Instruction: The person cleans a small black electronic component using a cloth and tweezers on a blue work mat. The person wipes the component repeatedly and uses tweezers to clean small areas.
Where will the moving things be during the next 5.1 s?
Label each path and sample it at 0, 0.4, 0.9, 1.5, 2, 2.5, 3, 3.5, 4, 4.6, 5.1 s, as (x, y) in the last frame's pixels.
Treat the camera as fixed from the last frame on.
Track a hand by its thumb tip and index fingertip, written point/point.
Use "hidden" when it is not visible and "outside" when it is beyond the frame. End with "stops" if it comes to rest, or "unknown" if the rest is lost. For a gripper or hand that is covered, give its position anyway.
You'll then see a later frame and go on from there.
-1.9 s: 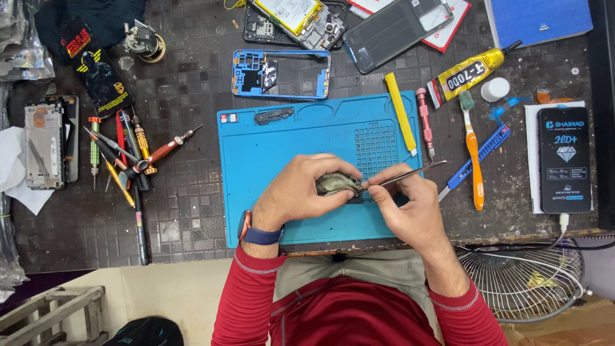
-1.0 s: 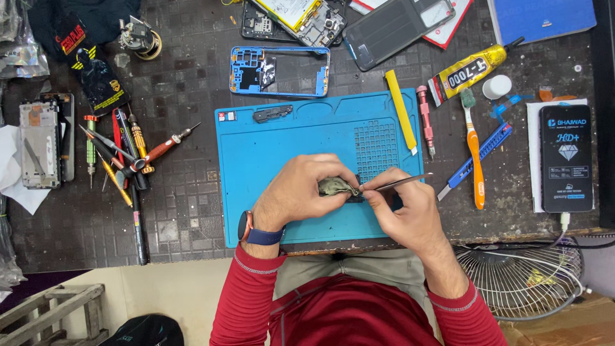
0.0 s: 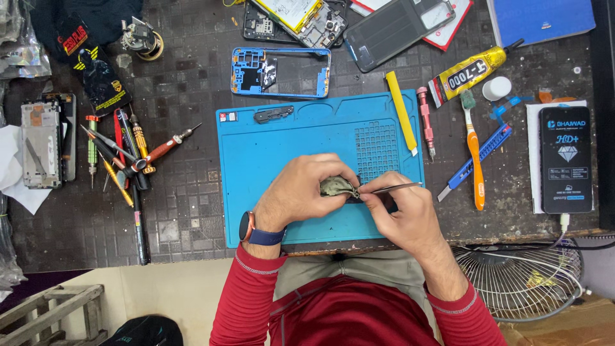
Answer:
crumpled gray-green cloth: (336, 186) (338, 186) (337, 185) (339, 180) (343, 176) (339, 177) stops
metal tweezers: (392, 188) (399, 196) (390, 198) (391, 201) (391, 194) (389, 197) (398, 188) (426, 177) (438, 175) (405, 195) (401, 198)
left hand: (344, 196)/(353, 184) (345, 197)/(355, 179) (347, 197)/(353, 178) (347, 194)/(352, 177) (343, 198)/(349, 178) (341, 194)/(348, 178) (339, 192)/(346, 178) (344, 186)/(348, 176) (338, 189)/(340, 179) (336, 192)/(344, 181) (337, 189)/(346, 176)
right hand: (365, 194)/(366, 188) (367, 200)/(369, 193) (363, 198)/(365, 191) (364, 199)/(366, 192) (364, 198)/(364, 193) (364, 199)/(364, 194) (366, 198)/(367, 192) (389, 183)/(393, 173) (397, 182)/(404, 173) (374, 201)/(378, 192) (370, 202)/(374, 191)

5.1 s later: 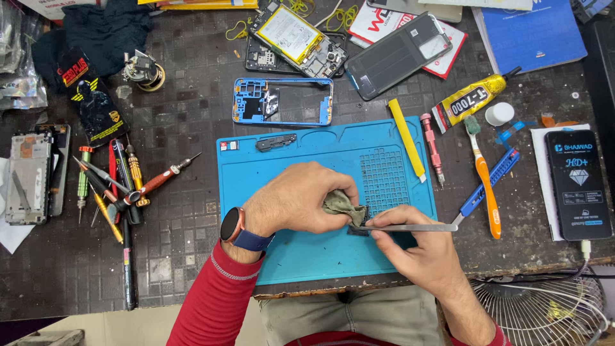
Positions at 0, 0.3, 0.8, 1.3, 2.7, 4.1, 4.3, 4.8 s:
metal tweezers: (407, 228) (406, 226) (403, 229) (401, 232) (397, 240) stops

